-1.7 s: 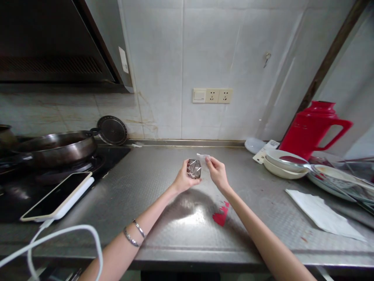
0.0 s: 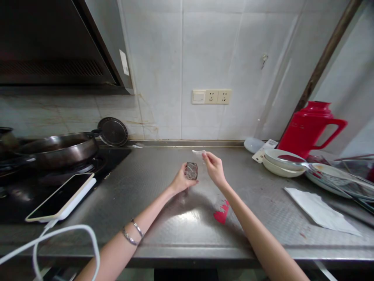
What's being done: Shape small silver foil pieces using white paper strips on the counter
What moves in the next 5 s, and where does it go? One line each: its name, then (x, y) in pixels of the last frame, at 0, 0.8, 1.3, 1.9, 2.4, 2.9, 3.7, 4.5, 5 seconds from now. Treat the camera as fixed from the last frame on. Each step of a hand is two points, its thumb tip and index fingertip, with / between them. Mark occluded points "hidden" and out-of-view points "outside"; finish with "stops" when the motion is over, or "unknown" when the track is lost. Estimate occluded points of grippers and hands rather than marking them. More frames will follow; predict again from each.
crumpled silver foil ball: (191, 171) (189, 167) (189, 165) (184, 162) (185, 163) (185, 164) (189, 164) (191, 168) (192, 170)
small white paper strip: (199, 153) (193, 162) (193, 158) (189, 163) (185, 161) (183, 170) (189, 156) (196, 155) (200, 155)
left hand: (199, 182)/(192, 167) (199, 174)/(194, 167) (199, 173)/(193, 167) (194, 167)/(192, 164) unknown
right hand: (202, 155)/(197, 159) (196, 163)/(190, 167) (198, 160)/(192, 159) (196, 165)/(189, 163) (192, 167)/(184, 162) (189, 172)/(182, 174) (190, 169)/(188, 156) (198, 157)/(191, 163) (203, 155)/(201, 160)

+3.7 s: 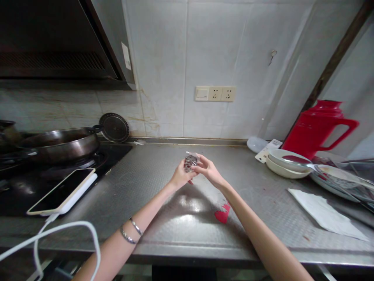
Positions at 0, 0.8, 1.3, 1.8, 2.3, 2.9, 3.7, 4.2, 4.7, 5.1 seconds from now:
small white paper strip: (192, 154) (199, 153) (203, 153) (195, 159) (196, 157) (198, 155) (192, 164) (194, 157) (198, 153) (188, 162)
left hand: (200, 171)/(194, 162) (199, 181)/(193, 157) (201, 183)/(194, 160) (200, 178)/(191, 158) (200, 182)/(194, 158) (197, 178)/(191, 159) (197, 177)/(189, 158) (200, 173)/(193, 162) (203, 177)/(196, 166) (199, 173)/(196, 166)
right hand: (192, 167)/(190, 154) (200, 155)/(192, 161) (206, 153)/(203, 158) (197, 162)/(191, 162) (200, 158)/(195, 160) (201, 160)/(193, 158) (198, 162)/(192, 162) (198, 161)/(192, 159) (203, 156)/(198, 154) (194, 167)/(186, 165)

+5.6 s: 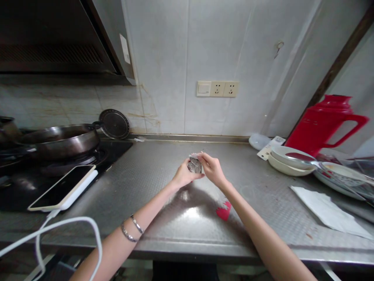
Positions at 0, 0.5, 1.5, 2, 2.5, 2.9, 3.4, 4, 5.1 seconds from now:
crumpled silver foil ball: (195, 165) (195, 167) (188, 158) (194, 161) (194, 162) stops
small white paper strip: (195, 156) (195, 162) (198, 156) (197, 150) (200, 153) (201, 153) (203, 154) (198, 155) (197, 157)
left hand: (205, 175)/(196, 161) (204, 176)/(199, 165) (200, 165)/(192, 158) (205, 171)/(195, 157) (202, 176)/(189, 151) (200, 178)/(194, 154) (204, 178)/(195, 155) stops
right hand: (200, 157)/(194, 157) (197, 162)/(191, 164) (202, 157)/(195, 158) (202, 153)/(196, 151) (195, 161)/(194, 152) (198, 156)/(193, 158) (204, 154)/(203, 158) (202, 156)/(198, 158) (203, 156)/(199, 159)

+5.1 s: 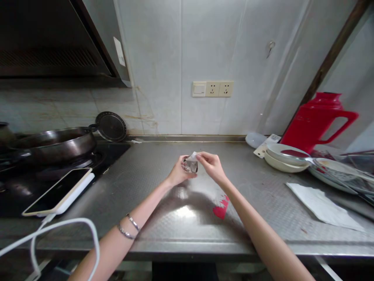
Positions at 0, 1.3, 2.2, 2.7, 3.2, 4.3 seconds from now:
left hand: (198, 177)/(190, 158) (199, 166)/(193, 160) (201, 172)/(193, 160) (198, 169)/(190, 159) (200, 174)/(191, 155) (199, 177)/(191, 154)

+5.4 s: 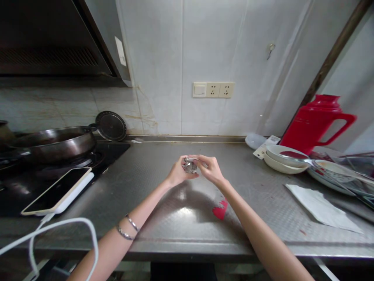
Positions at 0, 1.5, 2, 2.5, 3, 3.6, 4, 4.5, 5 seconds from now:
left hand: (199, 176)/(191, 158) (197, 170)/(189, 158) (200, 176)/(193, 160) (197, 173)/(190, 159) (200, 172)/(195, 166) (199, 172)/(194, 166) (198, 167)/(192, 162) (201, 170)/(196, 167) (199, 170)/(193, 164)
right hand: (195, 160)/(188, 160) (194, 161)/(188, 158) (198, 157)/(191, 156) (192, 164)/(185, 166) (194, 158)/(189, 157) (197, 156)/(195, 163) (194, 160)/(190, 162) (195, 159)/(189, 158) (197, 155)/(194, 161)

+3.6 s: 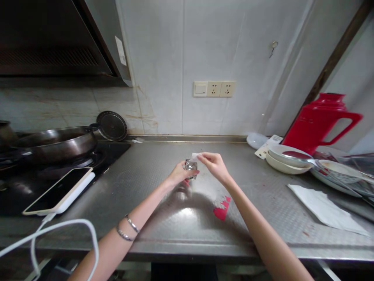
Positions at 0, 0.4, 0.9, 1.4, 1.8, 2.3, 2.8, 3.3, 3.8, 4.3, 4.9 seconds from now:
left hand: (200, 172)/(195, 166) (199, 167)/(193, 162) (202, 171)/(197, 167) (200, 171)/(194, 164) (201, 173)/(192, 157) (201, 172)/(195, 160) (199, 182)/(188, 149) (200, 175)/(190, 155) (202, 176)/(192, 158) (201, 176)/(191, 158) (201, 181)/(196, 161)
right hand: (198, 156)/(196, 163) (195, 160)/(191, 162) (195, 159)/(190, 158) (198, 156)/(195, 161) (198, 155)/(192, 157) (194, 167)/(190, 159) (195, 159)/(192, 163) (197, 159)/(198, 162) (197, 156)/(194, 159) (202, 152)/(199, 157) (196, 164)/(190, 164)

